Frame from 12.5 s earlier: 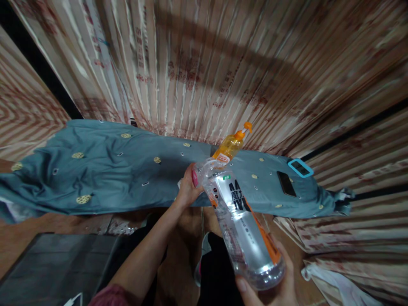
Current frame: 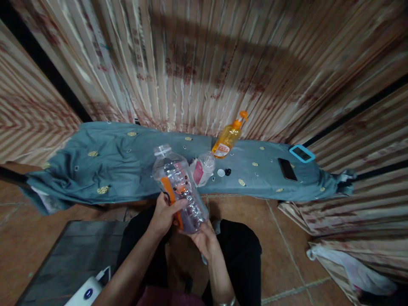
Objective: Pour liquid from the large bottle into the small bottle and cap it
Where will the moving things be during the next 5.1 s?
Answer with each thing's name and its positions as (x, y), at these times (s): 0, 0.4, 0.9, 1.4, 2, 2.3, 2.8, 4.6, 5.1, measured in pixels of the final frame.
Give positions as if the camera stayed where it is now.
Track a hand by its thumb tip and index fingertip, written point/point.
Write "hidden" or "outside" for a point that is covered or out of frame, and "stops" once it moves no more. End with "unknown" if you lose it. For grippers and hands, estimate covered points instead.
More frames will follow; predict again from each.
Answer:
large clear bottle with silver and orange label: (180, 190) (144, 154) (120, 153) (124, 154) (127, 154) (127, 155) (127, 154) (126, 155) (126, 149)
small clear bottle with pink label: (203, 169) (203, 166) (202, 144) stops
white paper tissue: (194, 173) (194, 173) (194, 173) (187, 166) (186, 189) (183, 169) (159, 186) (187, 197) (204, 185)
left hand: (188, 200)/(180, 194) (167, 163)/(142, 154) (144, 160)/(118, 155) unknown
right hand: (203, 224)/(193, 207) (201, 167)/(209, 160) (198, 144)/(202, 141) (180, 176)/(185, 169) (183, 189)/(185, 184) (185, 171)/(189, 163) (159, 197)/(159, 189) (195, 189)/(186, 190) (203, 178)/(201, 177)

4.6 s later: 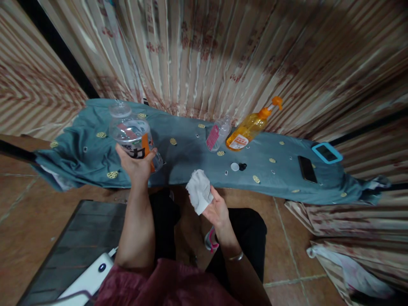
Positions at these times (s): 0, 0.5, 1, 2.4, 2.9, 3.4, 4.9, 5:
large clear bottle with silver and orange label: (134, 139) (135, 133) (143, 130) (250, 152) (242, 155) (237, 165) (247, 178) (247, 178)
small clear bottle with pink label: (217, 135) (217, 135) (217, 135) hidden (203, 137) (204, 147) (208, 148) (208, 149)
white paper tissue: (200, 190) (218, 179) (189, 162) stops
left hand: (155, 150)/(127, 143) (163, 144)/(135, 138) (174, 145)/(146, 134) unknown
right hand: (207, 182)/(197, 182) (218, 172)/(214, 169) (195, 172)/(198, 163) (263, 172)/(244, 167) (259, 173)/(240, 168) (255, 181)/(241, 177) (265, 202)/(268, 189) (267, 202)/(267, 191)

